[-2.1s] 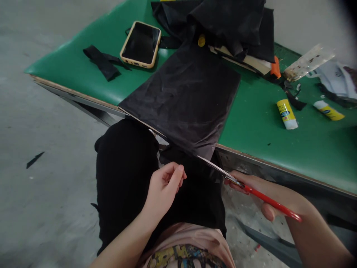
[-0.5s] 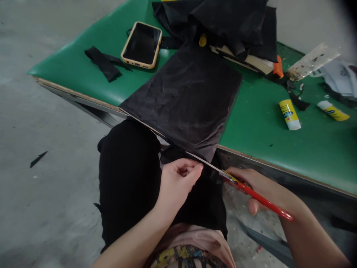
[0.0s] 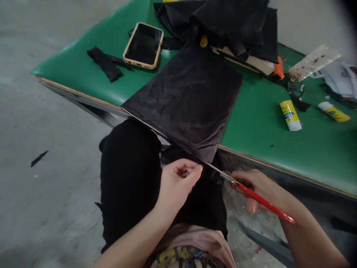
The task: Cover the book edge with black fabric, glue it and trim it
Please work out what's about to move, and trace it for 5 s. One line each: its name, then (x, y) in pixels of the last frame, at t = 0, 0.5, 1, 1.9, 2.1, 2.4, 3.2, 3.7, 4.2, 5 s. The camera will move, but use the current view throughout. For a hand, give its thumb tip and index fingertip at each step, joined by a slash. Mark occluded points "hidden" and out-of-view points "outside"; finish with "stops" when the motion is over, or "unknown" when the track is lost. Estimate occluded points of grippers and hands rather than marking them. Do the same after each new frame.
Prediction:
red and yellow scissors: (233, 182) (235, 181) (239, 186) (217, 173) (215, 171) (214, 171) (215, 177) (210, 173) (205, 169) (250, 205)
left hand: (203, 165)/(200, 174) (199, 169)/(194, 178) (198, 169)/(192, 178) (197, 170)/(190, 179) (198, 171)/(189, 179) (197, 172)/(190, 180) (195, 175)/(187, 186) (193, 176)/(186, 185) (199, 187)/(193, 194) (182, 178)/(193, 166)
right hand: (255, 214)/(240, 192) (238, 213)/(245, 194) (243, 219)/(231, 191) (237, 202)/(219, 182) (235, 198)/(220, 181) (233, 196)/(222, 180) (233, 210)/(204, 174) unknown

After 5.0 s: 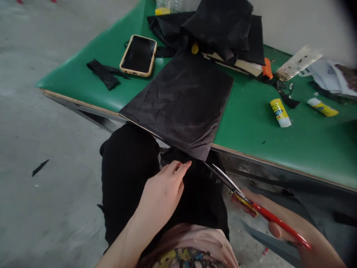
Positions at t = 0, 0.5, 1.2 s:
red and yellow scissors: (245, 199) (236, 190) (229, 185)
left hand: (179, 177)/(189, 165) (196, 173)/(199, 170) (199, 168)/(202, 165)
right hand: (275, 237)/(233, 199) (275, 216)/(225, 196) (256, 202)/(216, 190)

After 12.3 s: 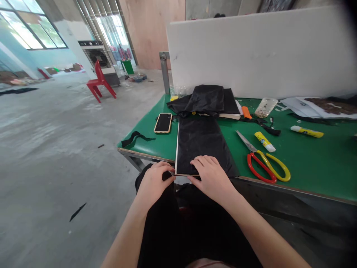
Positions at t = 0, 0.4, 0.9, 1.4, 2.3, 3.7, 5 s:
red and yellow scissors: (255, 153) (255, 153) (255, 153) (255, 153) (255, 153) (276, 164) hidden
left hand: (174, 175)/(176, 172) (167, 171)/(176, 171) (180, 168)/(186, 158) (201, 182)/(203, 181) (192, 173)/(192, 172) (181, 171)/(185, 179) (180, 185)/(185, 188)
right hand: (191, 176)/(191, 165) (189, 176)/(190, 164) (195, 161)/(198, 164) (221, 142)/(217, 139) (246, 143)/(239, 136) (281, 167)/(285, 166) unknown

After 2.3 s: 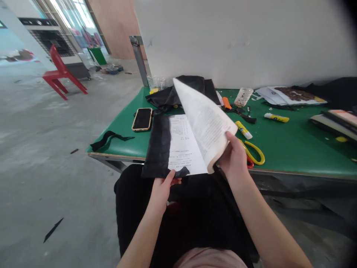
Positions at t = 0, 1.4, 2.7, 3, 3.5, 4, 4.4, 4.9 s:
red and yellow scissors: (248, 151) (255, 150) hidden (247, 177) (213, 196) (200, 196) (201, 195) (194, 192)
left hand: (176, 169)/(176, 168) (162, 169)/(169, 176) (162, 184)/(168, 187) (155, 189)/(161, 191) (151, 171)/(157, 178) (152, 170)/(155, 181) stops
right hand: (225, 133)/(219, 127) (257, 152)/(260, 151) unknown

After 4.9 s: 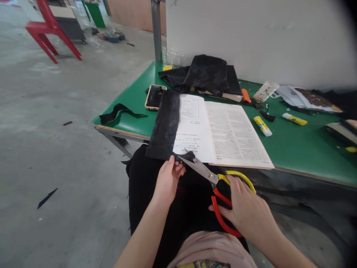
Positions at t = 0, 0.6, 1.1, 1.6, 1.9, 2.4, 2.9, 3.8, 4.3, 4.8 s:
red and yellow scissors: (216, 182) (210, 178) (212, 180) (231, 177) (253, 168) (288, 175) hidden hidden (313, 175) hidden
book covered in black fabric: (209, 132) (209, 132) (209, 132) (208, 132) (208, 132) (209, 132) (209, 132) (209, 132) (209, 132) (201, 132)
small black fabric scrap: hidden hidden (184, 155) (184, 155) (184, 155) (184, 155) (196, 150) (183, 178) (164, 220) hidden
left hand: (175, 155)/(176, 165) (176, 155)/(175, 165) (176, 158)/(177, 168) (176, 157)/(178, 168) (176, 158)/(180, 166) (188, 168)/(187, 155) (203, 164)/(199, 152) unknown
right hand: (216, 198)/(225, 178) (212, 193)/(220, 176) (214, 191)/(222, 182) (225, 187)/(230, 180) (243, 179)/(240, 168) (269, 182)/(274, 172) unknown

